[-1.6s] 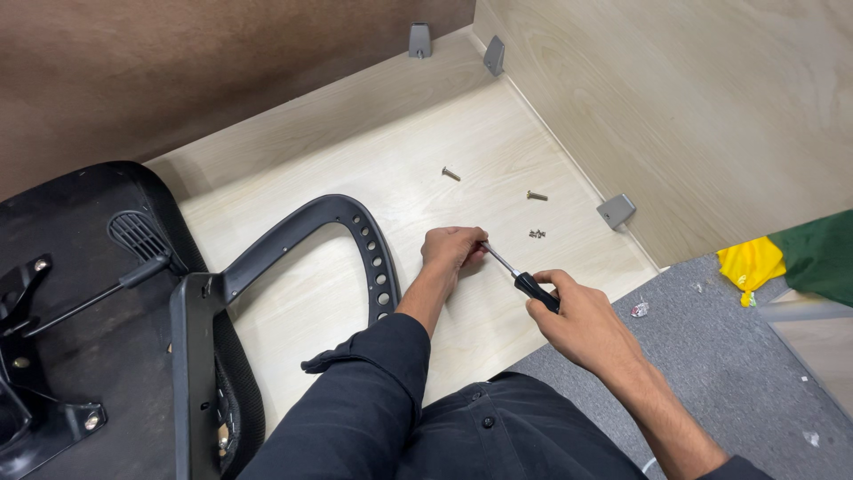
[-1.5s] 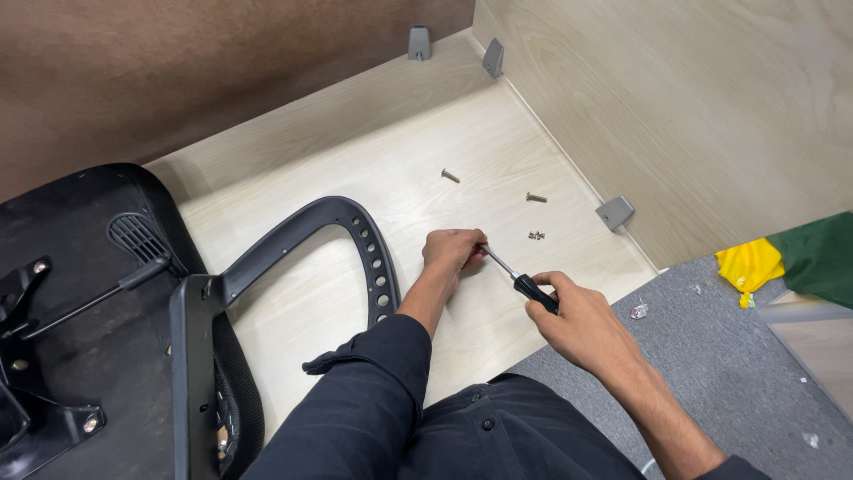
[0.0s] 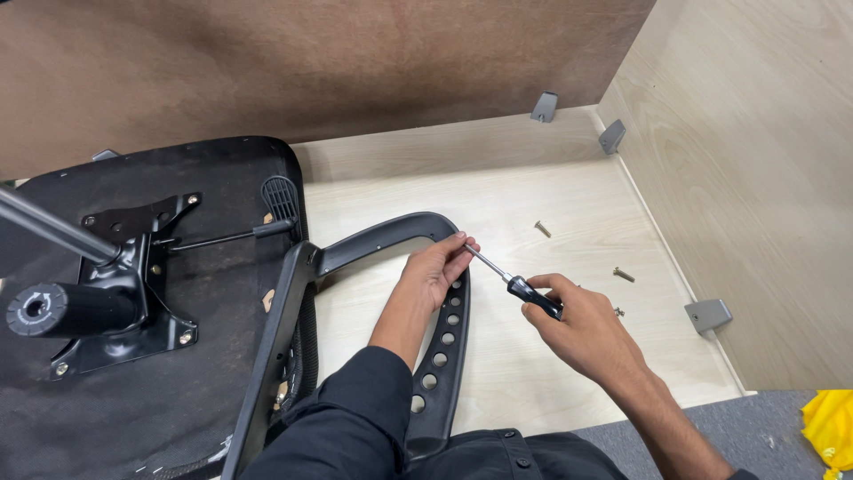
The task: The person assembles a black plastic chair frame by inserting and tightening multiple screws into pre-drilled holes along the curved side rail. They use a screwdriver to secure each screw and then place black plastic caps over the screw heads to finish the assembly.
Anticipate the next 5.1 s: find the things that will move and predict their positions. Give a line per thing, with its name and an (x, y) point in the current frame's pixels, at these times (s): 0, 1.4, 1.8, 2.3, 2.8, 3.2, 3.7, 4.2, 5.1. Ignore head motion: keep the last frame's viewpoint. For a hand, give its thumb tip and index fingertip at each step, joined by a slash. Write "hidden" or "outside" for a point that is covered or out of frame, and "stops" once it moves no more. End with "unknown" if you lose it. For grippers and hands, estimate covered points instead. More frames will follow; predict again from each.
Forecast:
black-handled screwdriver: (518, 287) (511, 271) (498, 273) (495, 275) (490, 274) (485, 274) (483, 274) (482, 271) (494, 259)
small dark screw: (464, 244) (450, 236) (443, 237) (440, 239) (436, 237) (432, 233) (432, 233) (432, 230) (440, 232)
left hand: (462, 235)/(465, 240) (446, 233)/(450, 226) (438, 229)/(444, 234) (437, 231)/(444, 237) (432, 228)/(442, 232) (429, 224)/(439, 229) (427, 225)/(439, 230) (426, 225)/(436, 231) (432, 240)/(427, 237)
right hand: (531, 311)/(536, 293) (528, 299)/(521, 266) (509, 300)/(507, 270) (502, 295)/(508, 274) (499, 296)/(501, 273) (495, 296)/(498, 276) (493, 296)/(497, 275) (489, 295)/(498, 273) (502, 278)/(511, 257)

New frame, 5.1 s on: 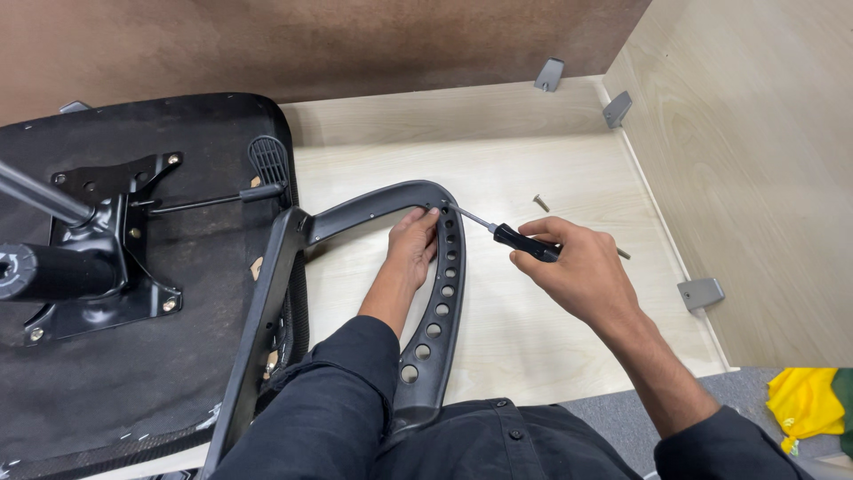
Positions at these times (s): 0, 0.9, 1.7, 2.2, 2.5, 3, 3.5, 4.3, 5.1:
black-handled screwdriver: (507, 235) (523, 233) (536, 228) (524, 250) (519, 252) (499, 229) (488, 225) (474, 226) (483, 236)
black plastic chair armrest frame: (371, 205) (390, 193) (404, 211) (404, 217) (406, 221) (398, 227) stops
small dark screw: (444, 204) hidden hidden hidden (461, 252) (452, 249) (449, 248) hidden hidden
left hand: (436, 212)/(430, 208) (471, 217)/(460, 213) (491, 264)/(455, 258) (478, 262)/(458, 254) (470, 266)/(462, 262) (472, 263)/(462, 260) (472, 264)/(459, 259) (471, 266)/(463, 264) (455, 256)/(459, 261)
right hand: (514, 256)/(524, 233) (537, 259)/(552, 236) (553, 255)/(566, 233) (546, 271)/(556, 251) (544, 264)/(547, 246) (522, 230)/(530, 206) (504, 225)/(508, 198) (494, 230)/(485, 208) (505, 257)/(504, 223)

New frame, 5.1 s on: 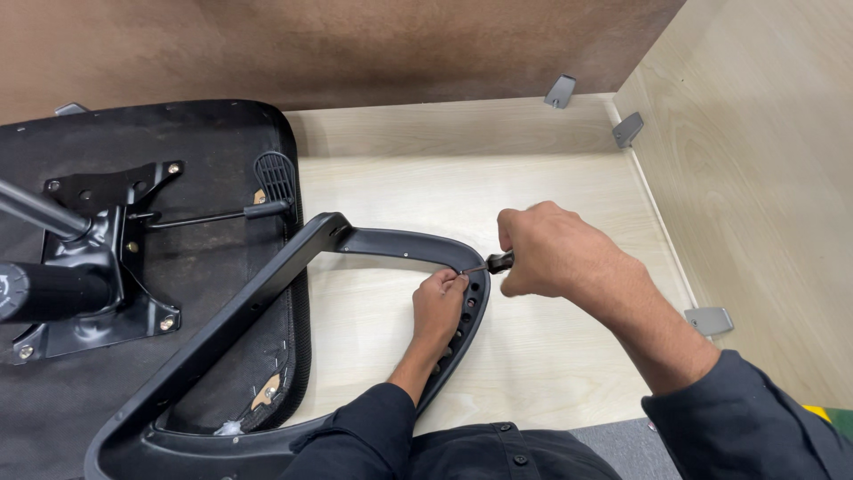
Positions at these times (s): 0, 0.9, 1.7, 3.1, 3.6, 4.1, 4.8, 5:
left hand: (463, 275)/(466, 279) (481, 273)/(468, 292) (502, 290)/(466, 292) (497, 288)/(469, 296) (501, 281)/(468, 293) stops
right hand: (520, 286)/(519, 249) (516, 271)/(510, 253) (517, 280)/(506, 251) (507, 271)/(518, 267) (503, 262)/(504, 264) (508, 258)/(491, 252) (501, 275)/(502, 250) (490, 252)/(490, 247)

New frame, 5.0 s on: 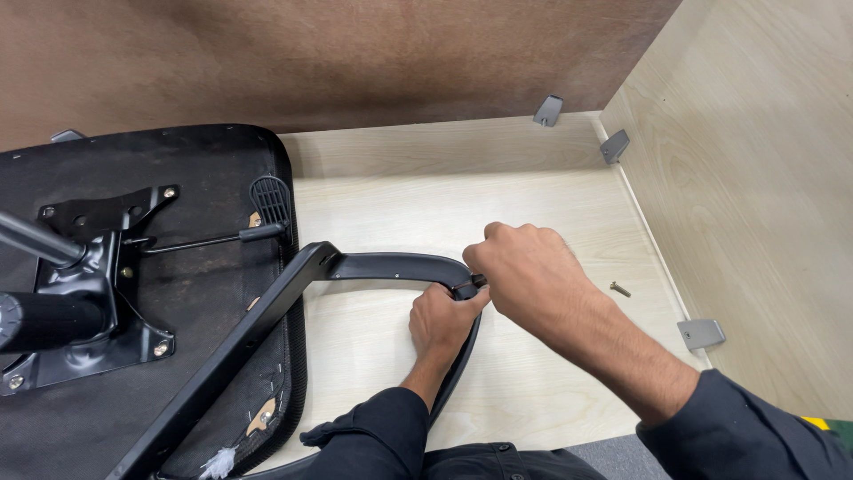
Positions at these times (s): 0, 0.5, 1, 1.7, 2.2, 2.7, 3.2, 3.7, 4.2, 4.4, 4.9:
right hand: (487, 268)/(486, 263) (492, 277)/(504, 276) (503, 271)/(493, 269) (503, 280)/(493, 266) (497, 284)/(504, 288) (505, 268)/(501, 267) (500, 281)/(515, 279) (496, 277)/(489, 268) (508, 279)/(493, 264) (495, 270)/(492, 257) (487, 271)/(489, 261)

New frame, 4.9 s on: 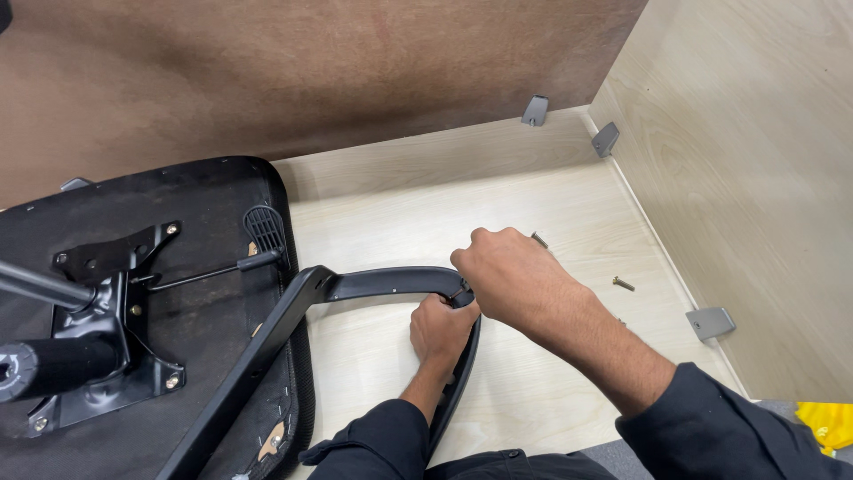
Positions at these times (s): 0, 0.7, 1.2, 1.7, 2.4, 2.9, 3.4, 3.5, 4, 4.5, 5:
black-handled screwdriver: (467, 284) (468, 286) (469, 287) (473, 288) (475, 285) (483, 274) (480, 282) (480, 281) (451, 286) (453, 291) (464, 276)
right hand: (477, 278)/(480, 268) (488, 311)/(497, 289) (478, 282)/(473, 268) (490, 291)/(494, 273) (486, 296)/(477, 267) (503, 279)/(494, 248) (494, 281)/(508, 254) (488, 285)/(501, 256) (448, 295)/(463, 275) (479, 288)/(466, 272) (464, 279)/(488, 253)

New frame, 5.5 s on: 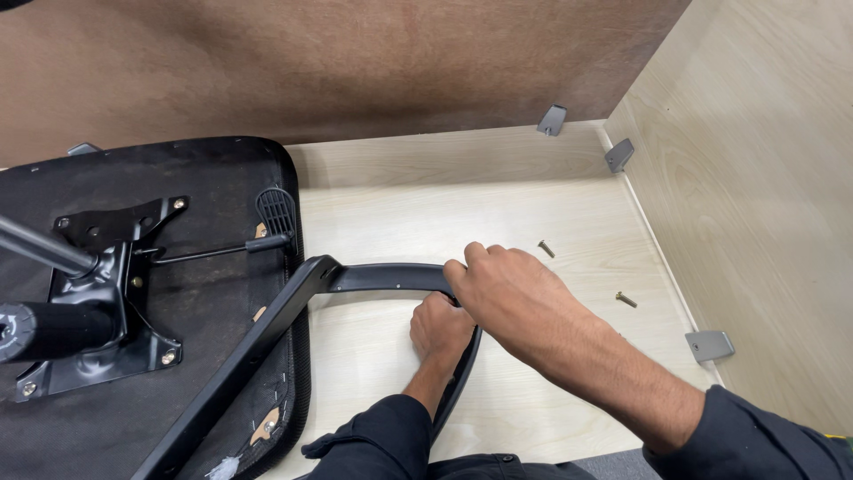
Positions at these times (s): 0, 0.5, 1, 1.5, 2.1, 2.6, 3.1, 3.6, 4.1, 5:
right hand: (485, 293)/(478, 278) (487, 296)/(494, 277) (497, 298)/(491, 286) (493, 287)/(504, 278) (495, 293)/(486, 280) (493, 284)/(511, 284) (498, 296)/(492, 284) (495, 290)/(507, 290) (498, 286)/(488, 271) (494, 298)/(489, 279)

